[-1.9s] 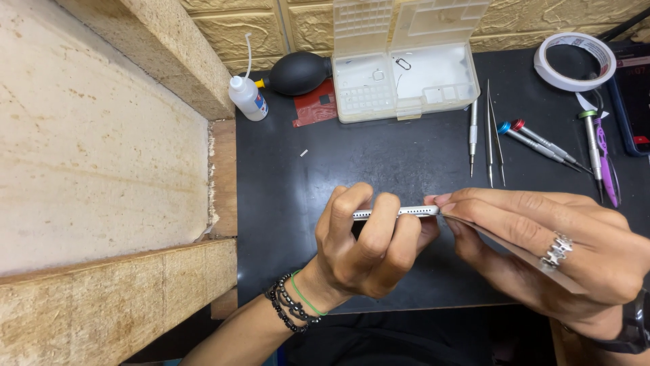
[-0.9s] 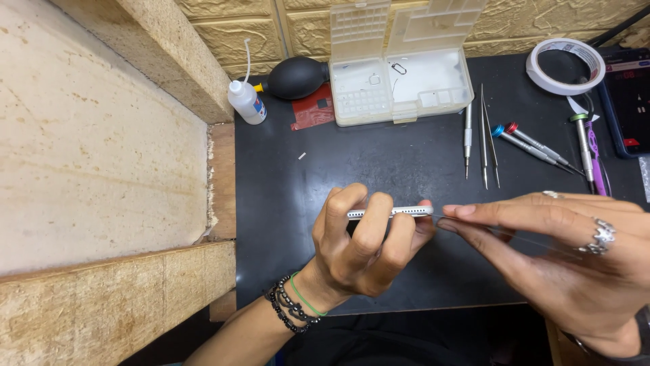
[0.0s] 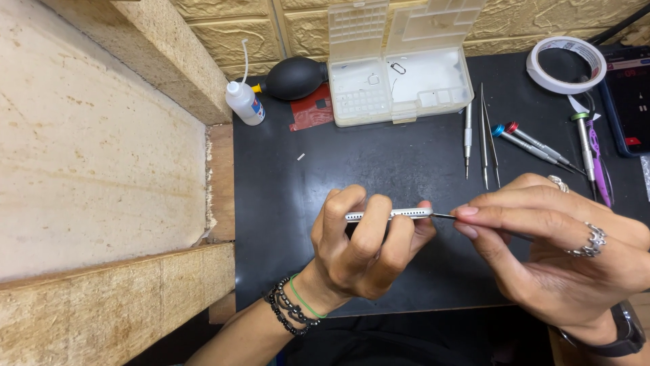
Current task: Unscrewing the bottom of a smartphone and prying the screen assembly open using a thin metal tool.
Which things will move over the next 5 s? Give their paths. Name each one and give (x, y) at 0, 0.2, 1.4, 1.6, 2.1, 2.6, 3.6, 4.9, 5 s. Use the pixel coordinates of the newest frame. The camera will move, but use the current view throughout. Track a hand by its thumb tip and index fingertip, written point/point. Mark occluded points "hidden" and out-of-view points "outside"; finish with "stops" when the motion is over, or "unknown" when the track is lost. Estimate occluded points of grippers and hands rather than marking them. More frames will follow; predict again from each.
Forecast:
thin flat metal pry tool: (503, 231) (498, 233) (496, 246) (500, 247) hidden hidden hidden hidden hidden
left hand: (426, 205)/(400, 216) (427, 205)/(398, 216) (429, 207)/(402, 231) (428, 206)/(414, 227) (429, 208)/(416, 228) (429, 205)/(424, 227) (404, 211)/(421, 230) (428, 190)/(426, 207) (426, 189)/(428, 206)
right hand: (452, 213)/(467, 208) (452, 224)/(463, 209) (451, 228)/(445, 214) (453, 231)/(446, 217) (452, 227)/(441, 213) (439, 222)/(449, 215) (443, 232)/(446, 217) (449, 216)/(446, 217) (455, 206)/(444, 214)

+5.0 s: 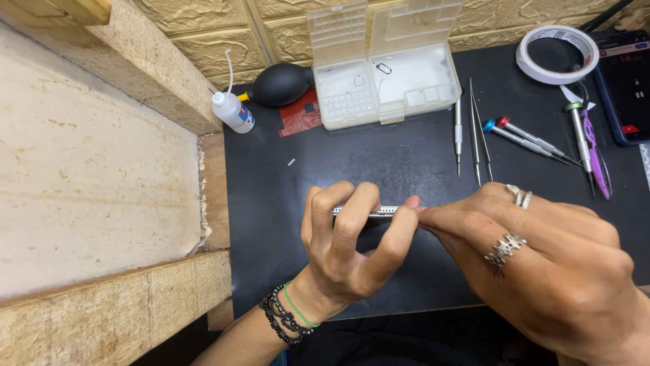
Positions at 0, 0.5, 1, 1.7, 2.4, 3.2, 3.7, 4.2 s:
thin flat metal pry tool: hidden (458, 226) (480, 232) (481, 238) (431, 214) (426, 213) (424, 222) (426, 216)
right hand: (428, 209)/(418, 217) (433, 215)/(434, 218) (438, 206)/(453, 212) (436, 215)/(457, 217) (425, 210)/(445, 215) (434, 219)/(440, 213) (438, 233)/(431, 217) (434, 217)/(438, 213)

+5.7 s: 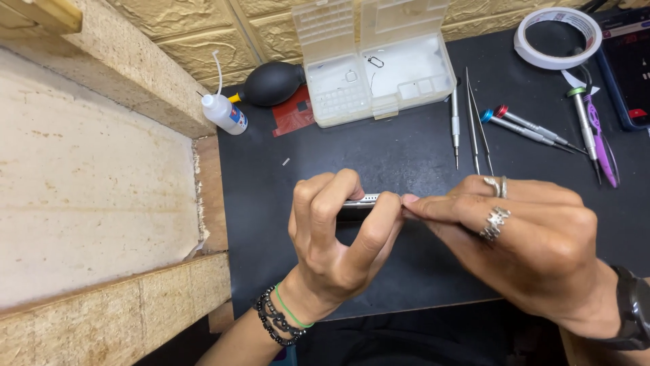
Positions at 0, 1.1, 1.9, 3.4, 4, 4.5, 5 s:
silver smartphone: (356, 203) (358, 206) (357, 208) (361, 208) (368, 201) stops
thin flat metal pry tool: (465, 230) (466, 230) hidden (477, 224) (478, 229) (472, 218) (475, 222)
left hand: (390, 189)/(390, 196) (397, 186)/(392, 197) (387, 193)/(393, 201) (372, 201)/(398, 208) (391, 179)/(409, 195) (378, 176)/(408, 194) (371, 176)/(410, 188)
right hand: (412, 210)/(415, 203) (409, 209)/(422, 203) (415, 219)/(416, 195) (407, 218)/(418, 201) (415, 210)/(427, 205) (418, 207)/(426, 200) (421, 204)/(431, 198)

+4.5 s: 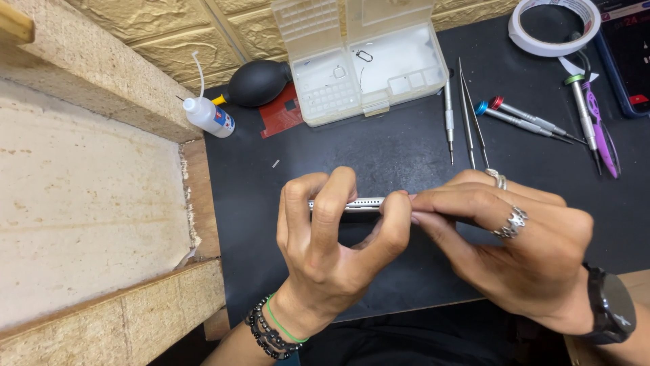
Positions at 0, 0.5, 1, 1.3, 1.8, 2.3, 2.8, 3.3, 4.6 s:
left hand: (364, 180)/(395, 200) (356, 182)/(397, 194) (356, 185)/(395, 195) (361, 182)/(394, 193) (367, 181)/(395, 190) (364, 183)/(390, 188) (391, 184)/(389, 184) (388, 180)/(390, 181) (384, 181)/(389, 184)
right hand: (407, 212)/(415, 204) (410, 209)/(420, 203) (407, 210)/(428, 211) (404, 211)/(421, 210) (408, 207)/(426, 203) (403, 212)/(419, 206) (399, 211)/(416, 204) (396, 206)/(409, 197) (399, 210)/(411, 195)

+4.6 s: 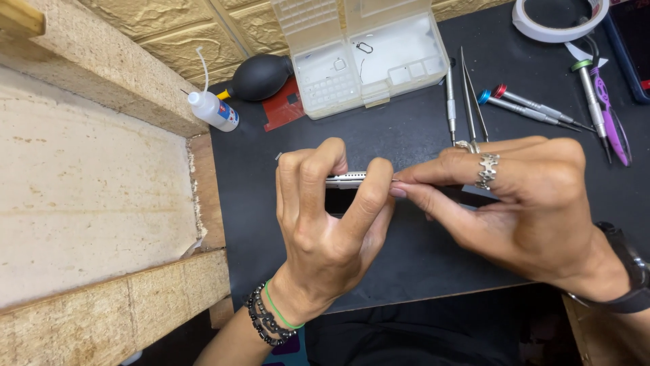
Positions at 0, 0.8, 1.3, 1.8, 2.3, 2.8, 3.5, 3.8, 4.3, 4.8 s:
silver smartphone: (340, 183) (339, 180) (339, 179) (337, 178) (335, 177) (335, 173) (337, 170) (335, 164) (338, 169) (338, 169)
thin flat metal pry tool: (457, 194) (448, 208) (444, 206) (432, 192) (441, 201) (433, 203) (429, 206) (423, 200) (431, 210) (431, 210)
left hand: (376, 164)/(381, 166) (367, 161)/(381, 162) (364, 162)/(379, 161) (373, 162)/(377, 160) (371, 159)/(376, 159) (364, 155)/(376, 151) (363, 160)/(376, 146) (372, 183)/(378, 145) (375, 175)/(375, 155) (378, 181)/(373, 156)
right hand: (391, 193)/(403, 178) (390, 186)/(405, 184) (385, 188)/(399, 181) (396, 181)/(388, 180) (384, 190)/(394, 181) (384, 191)/(392, 184) (383, 195)/(389, 187) stops

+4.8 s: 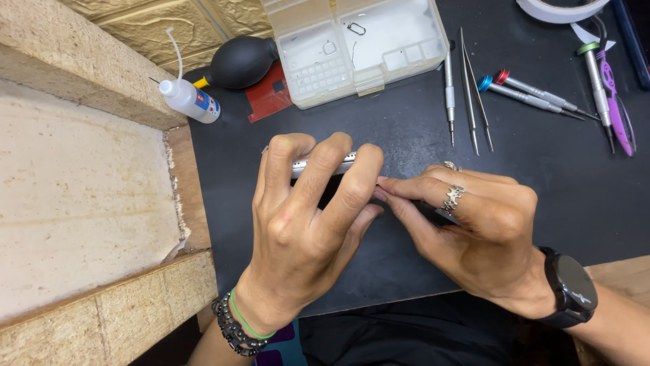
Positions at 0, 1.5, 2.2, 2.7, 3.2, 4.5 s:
thin flat metal pry tool: (435, 211) (418, 222) (416, 224) (415, 225) (419, 231) (424, 227)
left hand: (377, 181)/(371, 154) (371, 205)/(381, 151) (372, 200)/(388, 150) (402, 176)/(382, 145) (367, 160)/(383, 137) (370, 157)/(383, 135)
right hand: (379, 194)/(384, 187) (383, 206)/(381, 207) (385, 208)/(385, 206) (390, 204)/(392, 208) (391, 209)/(395, 213) (387, 203)/(397, 207)

